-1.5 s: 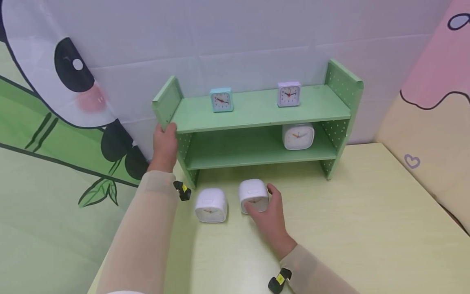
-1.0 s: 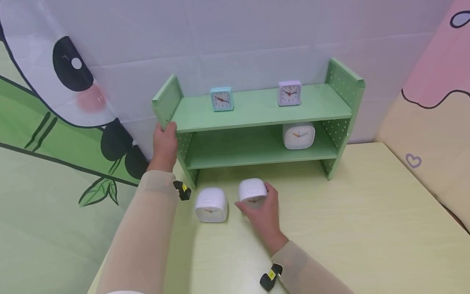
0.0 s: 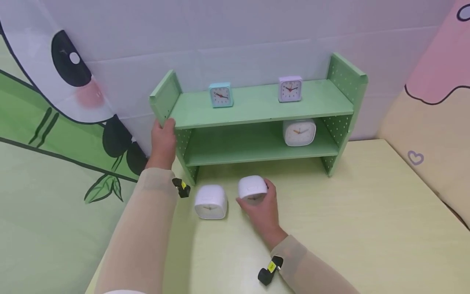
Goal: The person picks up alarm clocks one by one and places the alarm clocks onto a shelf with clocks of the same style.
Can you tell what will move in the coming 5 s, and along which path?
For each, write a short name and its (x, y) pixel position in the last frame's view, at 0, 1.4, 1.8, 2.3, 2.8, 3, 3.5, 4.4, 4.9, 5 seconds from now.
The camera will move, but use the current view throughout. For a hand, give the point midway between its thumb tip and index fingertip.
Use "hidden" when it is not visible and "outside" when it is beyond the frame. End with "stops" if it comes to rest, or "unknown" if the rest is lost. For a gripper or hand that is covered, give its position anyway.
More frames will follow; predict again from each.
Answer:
white rounded alarm clock: (253, 191) (253, 191) (250, 192) (247, 190) (255, 179) (258, 176) (261, 165) (247, 144) (232, 144) (229, 144)
right hand: (245, 188) (245, 189) (243, 190) (240, 189) (248, 177) (252, 173) (254, 163) (240, 140) (225, 140) (222, 140)

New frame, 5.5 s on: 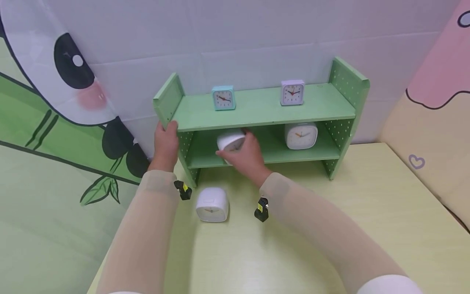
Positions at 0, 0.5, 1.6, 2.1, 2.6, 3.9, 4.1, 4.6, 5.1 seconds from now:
white rounded alarm clock: (232, 145) (247, 140) (254, 137) stops
left hand: (169, 117) (168, 117) (169, 116) (168, 116) (167, 115) (185, 185) (189, 192) (200, 197) (205, 201)
right hand: (225, 140) (238, 132) (247, 132) (251, 141) (273, 168) (345, 88) (343, 90) (342, 103) (342, 102)

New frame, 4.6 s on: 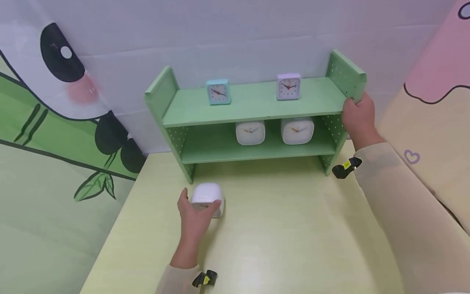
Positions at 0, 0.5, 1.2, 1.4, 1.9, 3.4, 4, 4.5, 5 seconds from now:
white rounded alarm clock: (208, 200) (208, 200) (207, 196) (205, 195) (201, 191) (204, 147) (208, 141) (210, 137) (210, 136)
left hand: (195, 194) (200, 197) (200, 195) (200, 194) (195, 190) (199, 144) (201, 137) (204, 132) (203, 131)

